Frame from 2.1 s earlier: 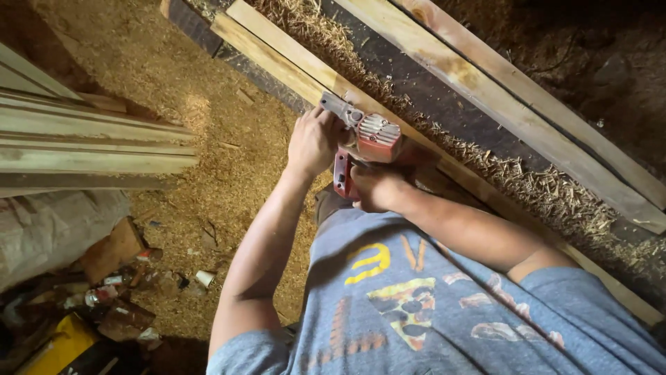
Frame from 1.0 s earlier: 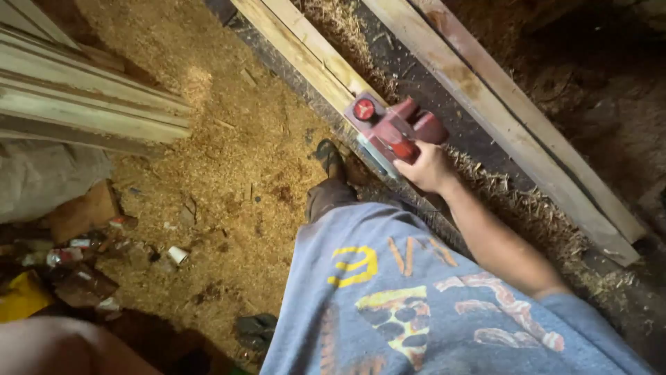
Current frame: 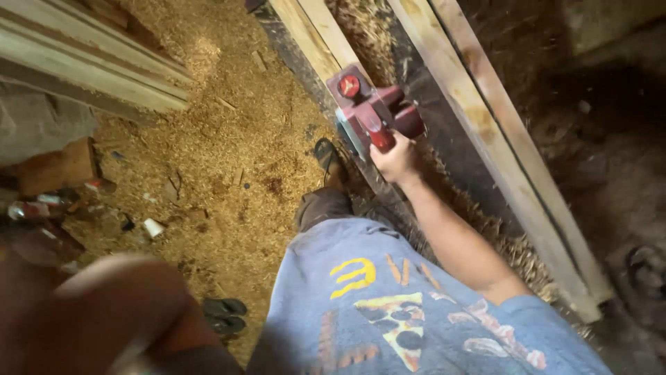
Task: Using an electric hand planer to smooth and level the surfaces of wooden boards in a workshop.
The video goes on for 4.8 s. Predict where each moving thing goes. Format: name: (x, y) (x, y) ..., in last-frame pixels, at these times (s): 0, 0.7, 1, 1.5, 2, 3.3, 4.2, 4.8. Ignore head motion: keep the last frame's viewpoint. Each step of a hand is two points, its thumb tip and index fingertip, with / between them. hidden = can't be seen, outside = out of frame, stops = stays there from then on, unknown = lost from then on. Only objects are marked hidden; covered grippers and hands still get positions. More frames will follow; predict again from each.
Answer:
red electric hand planer: (371, 112) outside (312, 21) (376, 123) outside (443, 244) (340, 43) (468, 282)
right hand: (371, 146)/(377, 145) outside (321, 62)/(324, 56) (382, 159)/(388, 156) (288, 19)/(292, 18) (444, 279)/(452, 277) (328, 70)/(334, 73) (467, 317)/(475, 313)

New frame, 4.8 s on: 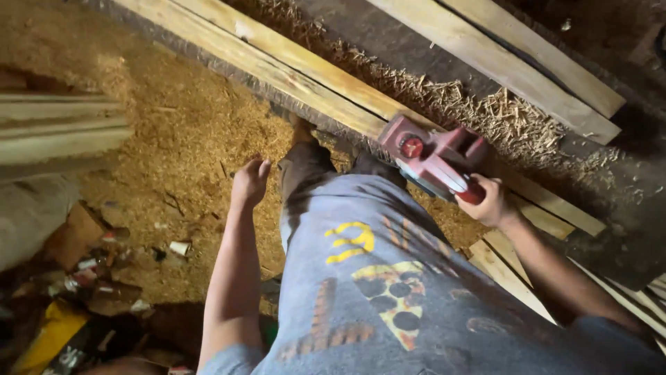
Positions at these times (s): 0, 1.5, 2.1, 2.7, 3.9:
red electric hand planer: (437, 159) (159, 0) outside (361, 116) (429, 151)
left hand: (269, 162)/(266, 165) (202, 144)/(213, 156) (180, 159)/(194, 174) (237, 174)/(242, 182) (298, 186)/(297, 195)
right hand: (450, 196)/(457, 188) (189, 45)/(197, 39) outside (369, 155)/(376, 147) (443, 184)/(450, 181)

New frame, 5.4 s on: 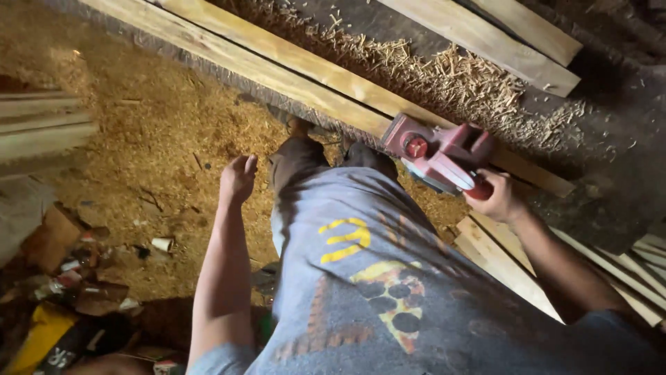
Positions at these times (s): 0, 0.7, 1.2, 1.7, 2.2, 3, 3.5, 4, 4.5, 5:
red electric hand planer: (442, 156) (367, 119) (271, 75) (121, 0) outside outside (437, 37) outside (651, 193) outside
left hand: (253, 156)/(253, 163) (251, 159)/(252, 166) (236, 159)/(241, 169) (170, 125)/(186, 138) (128, 121)/(150, 137) (135, 137)/(153, 152) (170, 128)/(177, 130) (254, 164)/(254, 157) (338, 252)/(333, 249) (401, 321)/(391, 318)
right hand: (462, 195)/(469, 183) (388, 152)/(398, 148) (298, 111)/(308, 108) (160, 46)/(171, 39) outside outside (426, 87)/(455, 52) outside (653, 195)/(652, 200) outside

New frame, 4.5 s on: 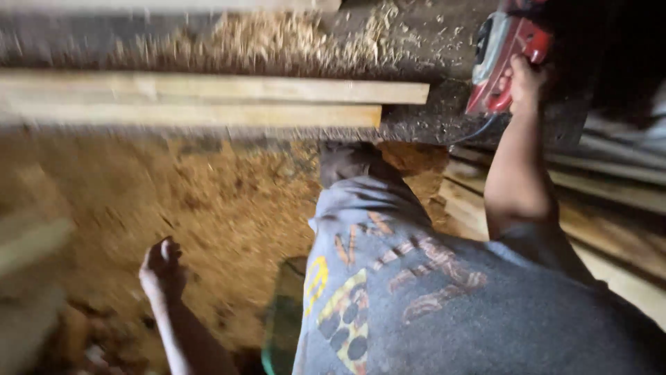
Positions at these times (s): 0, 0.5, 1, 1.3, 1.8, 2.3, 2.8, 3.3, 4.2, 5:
red electric hand planer: (510, 54) (524, 35) (529, 36) (524, 33) (519, 28) (441, 57) (427, 106) (374, 104) (216, 100) (95, 104)
left hand: (168, 243)/(174, 244) (311, 304)/(309, 305) (409, 126)/(379, 99) (384, 128)/(358, 97) (358, 121)/(321, 100) (331, 189)/(313, 185) (325, 210)/(317, 211) (321, 220)/(317, 221) (314, 242)/(319, 243) (266, 242)/(279, 240)
right hand: (514, 56)/(516, 61) (530, 44)/(532, 42) (544, 45)/(541, 63) (544, 47)/(537, 58) (533, 53)/(537, 45) (480, 97)/(494, 70) (466, 130)/(466, 111) (415, 129)/(417, 119) (245, 113)/(247, 110) (122, 117)/(126, 116)

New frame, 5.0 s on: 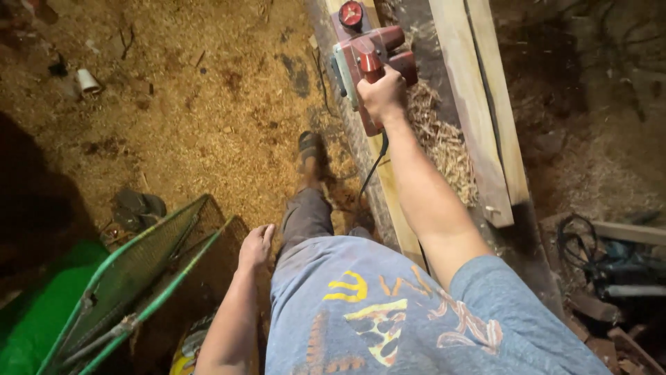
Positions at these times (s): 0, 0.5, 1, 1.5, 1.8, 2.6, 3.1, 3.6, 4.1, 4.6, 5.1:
red electric hand planer: (369, 56) outside (372, 69) (381, 104) (363, 24) outside (367, 39) outside outside outside outside
left hand: (273, 226)/(274, 230) (240, 125)/(244, 131) (254, 131)/(255, 141) (280, 129)/(278, 139) (273, 105)/(272, 116) (226, 15)/(233, 32) (260, 25)/(262, 44) (245, 13)/(249, 37) outside/(231, 24) outside/(246, 19) outside/(256, 17)
right hand: (364, 82)/(364, 83) outside (369, 109)/(378, 101) (376, 143)/(385, 142) (357, 72)/(366, 72) outside (364, 87)/(371, 83) outside outside outside (341, 13)/(347, 10)

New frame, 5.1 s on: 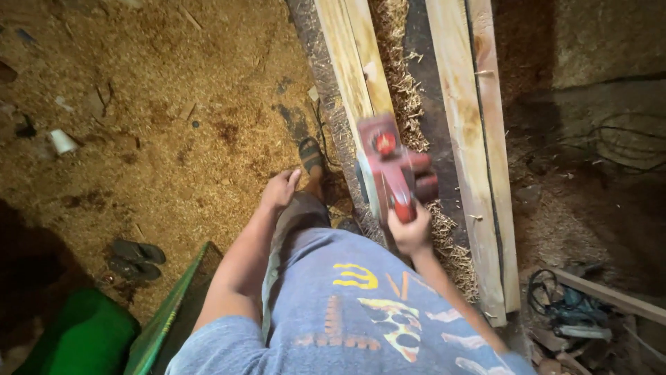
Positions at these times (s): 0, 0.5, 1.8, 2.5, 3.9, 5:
red electric hand planer: (396, 175) (362, 24) (488, 217) outside outside outside
left hand: (299, 171)/(297, 176) (287, 157)/(288, 169) (252, 135)/(254, 147) (327, 259)/(307, 257) (412, 295)/(395, 278) (337, 331)/(327, 317)
right hand: (392, 213)/(397, 209) (360, 72)/(363, 69) (471, 249)/(476, 254) outside outside outside

